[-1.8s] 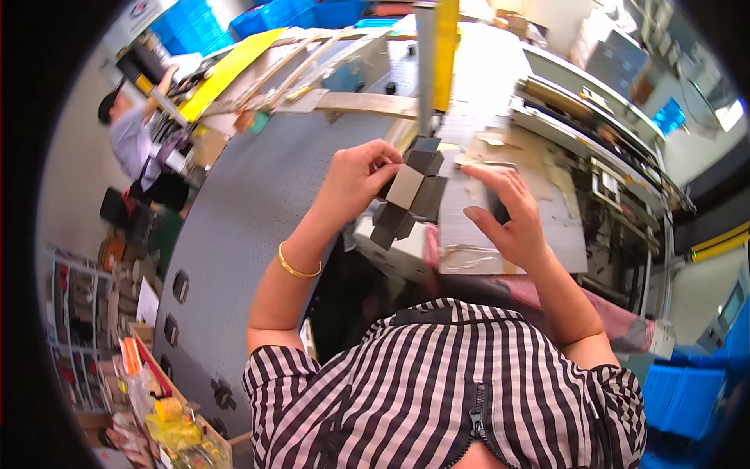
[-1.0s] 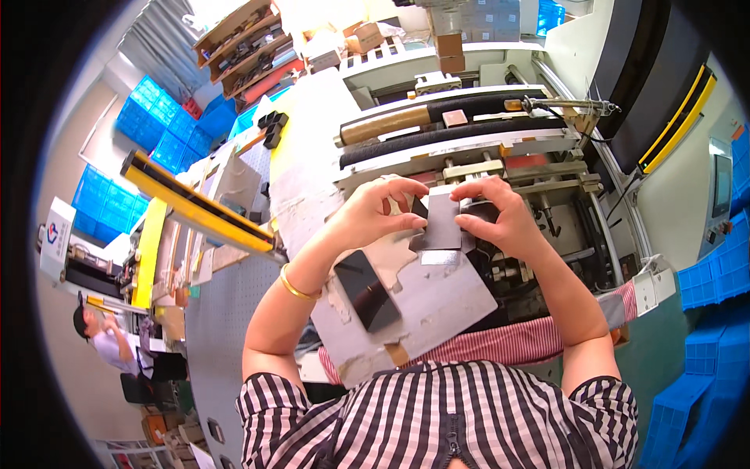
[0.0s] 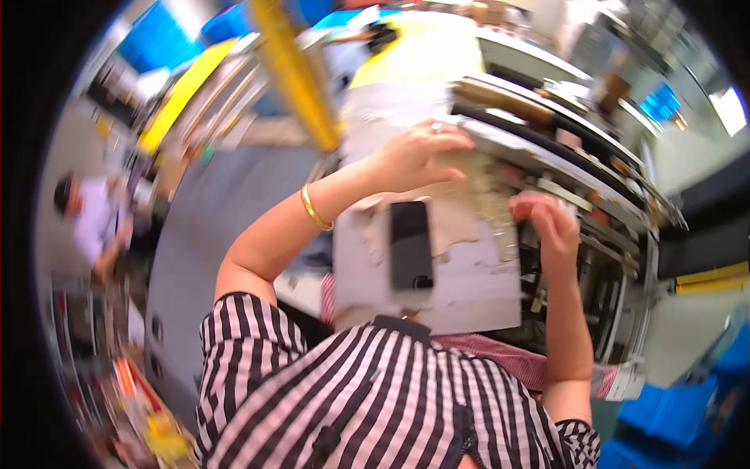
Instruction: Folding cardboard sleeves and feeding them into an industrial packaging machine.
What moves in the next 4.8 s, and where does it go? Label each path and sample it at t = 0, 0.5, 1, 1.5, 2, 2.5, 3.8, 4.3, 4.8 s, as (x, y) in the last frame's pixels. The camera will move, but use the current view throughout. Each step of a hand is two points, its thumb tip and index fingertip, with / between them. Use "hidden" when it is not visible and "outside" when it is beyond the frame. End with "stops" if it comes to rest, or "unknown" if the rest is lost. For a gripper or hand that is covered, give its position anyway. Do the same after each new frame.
black cardboard sleeve: (169, 433) (169, 433) (182, 378) (124, 377) (481, 339) (582, 157) hidden hidden hidden
black cardboard sleeve: hidden (196, 414) (196, 414) (196, 414) hidden hidden (205, 374) (207, 353) (260, 436)
left hand: (457, 176)/(470, 146) (238, 299)/(241, 298) (219, 373)/(220, 372) (232, 269)/(233, 268) (452, 293)/(456, 278) (558, 140)/(566, 115) (222, 380)/(211, 378) (216, 353)/(216, 354) (320, 318)/(326, 312)
right hand: (533, 208)/(520, 203) (315, 233)/(311, 225) (322, 222)/(335, 213) (330, 259)/(324, 249) (478, 290)/(476, 258) (581, 153)/(586, 132) (309, 236)/(328, 236) (314, 241)/(313, 237) (361, 317)/(348, 283)

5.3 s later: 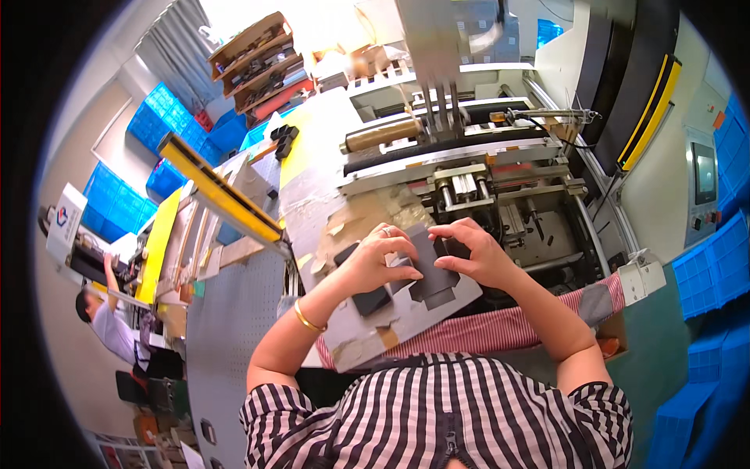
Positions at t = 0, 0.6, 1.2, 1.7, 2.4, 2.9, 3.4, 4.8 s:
black cardboard sleeve: (431, 267) (443, 93) hidden hidden hidden hidden hidden hidden
black cardboard sleeve: outside outside outside outside (214, 400) (374, 394) (437, 168) hidden
left hand: (416, 279)/(415, 261) (432, 83)/(421, 57) (280, 281)/(281, 276) outside (257, 377)/(256, 375) (390, 334)/(392, 325) (424, 194)/(424, 171) outside
right hand: (440, 265)/(432, 231) (447, 79)/(447, 57) (392, 329)/(384, 326) (278, 398)/(275, 392) (291, 376)/(278, 361) (420, 329)/(408, 308) (446, 180)/(444, 143) (295, 402)/(288, 398)

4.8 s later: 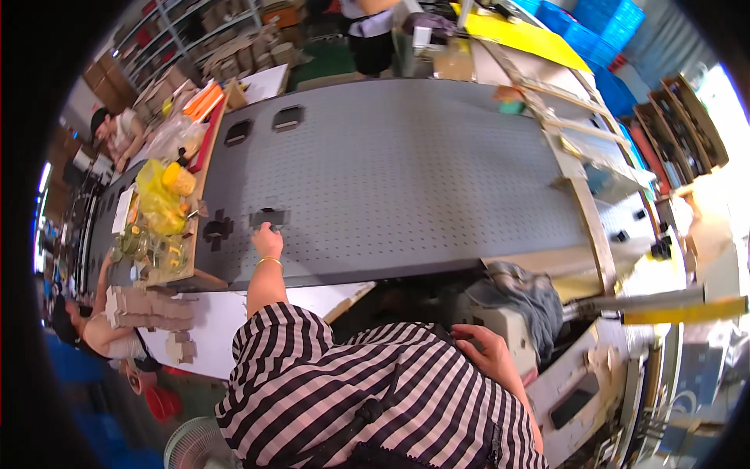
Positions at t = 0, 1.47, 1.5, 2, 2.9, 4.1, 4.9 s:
black cardboard sleeve: (270, 219) outside outside (664, 439) hidden hidden hidden
black cardboard sleeve: (217, 230) (217, 230) (217, 230) (217, 230) (217, 230) (285, 216) outside
left hand: (276, 232)/(269, 223) (571, 453)/(580, 450) (574, 449)/(584, 446) (669, 423)/(684, 412) (420, 206)/(422, 202) (283, 210)/(278, 211) (551, 449)/(558, 454)
right hand: (459, 344)/(458, 326) (570, 464)/(589, 454) (575, 462)/(598, 454) (665, 433)/(675, 428) (560, 412)/(579, 407) (559, 395)/(590, 406) (541, 454)/(559, 443)

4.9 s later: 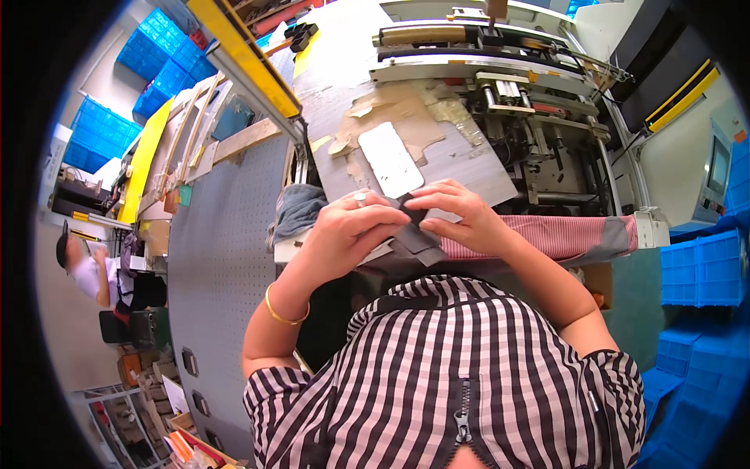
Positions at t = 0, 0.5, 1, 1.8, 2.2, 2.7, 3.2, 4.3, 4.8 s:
black cardboard sleeve: (410, 232) (517, 95) (510, 5) hidden hidden hidden hidden hidden hidden
small black box: hidden hidden hidden hidden hidden (320, 51) (227, 134) hidden hidden
left hand: (392, 227)/(401, 217) (477, 139)/(481, 115) (504, 3)/outside (258, 139)/(262, 141) (301, 76)/(300, 68) (322, 52)/(319, 54) (220, 140)/(227, 134) (380, 400)/(379, 400) (402, 432)/(401, 440)
right hand: (424, 228)/(410, 202) (509, 128)/(508, 96) (519, 3)/outside (486, 192)/(477, 189) (492, 214)/(518, 197) (484, 219)/(519, 204) (488, 212)/(515, 190) (406, 257)/(382, 229) (387, 277)/(363, 260)

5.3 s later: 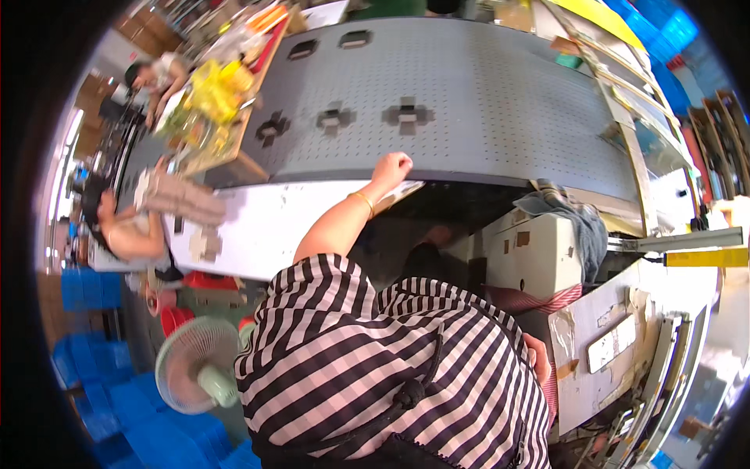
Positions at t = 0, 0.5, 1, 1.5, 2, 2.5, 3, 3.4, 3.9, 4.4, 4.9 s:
black cardboard sleeve: (407, 115) (426, 121) (661, 336) outside (680, 427) hidden hidden hidden hidden hidden hidden
black cardboard sleeve: (335, 118) (335, 118) (335, 118) (335, 118) (335, 118) (335, 118) (335, 118) (411, 125) (580, 201) (604, 454) (647, 455)
left hand: (410, 163)/(410, 165) (420, 127)/(421, 126) (626, 319)/(632, 315) (626, 436)/(630, 434) (684, 414)/(702, 405) (657, 396)/(670, 397) (424, 124)/(421, 119) (411, 129)/(412, 128) (558, 185)/(558, 183) (602, 420)/(605, 419) (630, 419)/(646, 424)
right hand: (531, 347)/(526, 337) (529, 292)/(534, 279) (624, 357)/(645, 345) (616, 444)/(633, 436) (678, 427)/(687, 427) (637, 430)/(635, 422) (574, 291)/(572, 284) (579, 235)/(581, 247) (579, 289)/(590, 278) (583, 423)/(599, 411) (626, 439)/(647, 440)

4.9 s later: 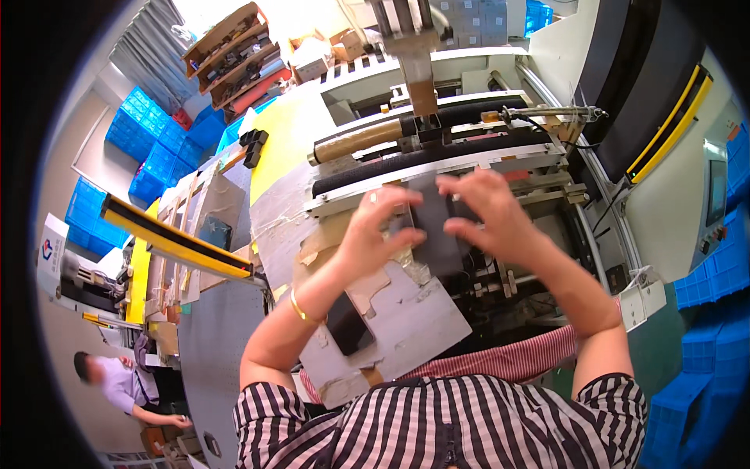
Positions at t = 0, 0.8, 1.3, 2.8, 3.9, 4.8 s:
black cardboard sleeve: outside outside (264, 449) (408, 332) hidden hidden
black cardboard sleeve: outside outside outside outside outside (255, 450)
left hand: (420, 239)/(418, 201) (349, 235)/(332, 243) (267, 430)/(262, 431) (395, 336)/(393, 315) (381, 211)/(371, 167) (272, 447)/(271, 447)
right hand: (449, 229)/(442, 181) (412, 293)/(403, 293) (313, 412)/(309, 408) (427, 324)/(419, 288) (410, 232)/(404, 231) (283, 446)/(279, 439)

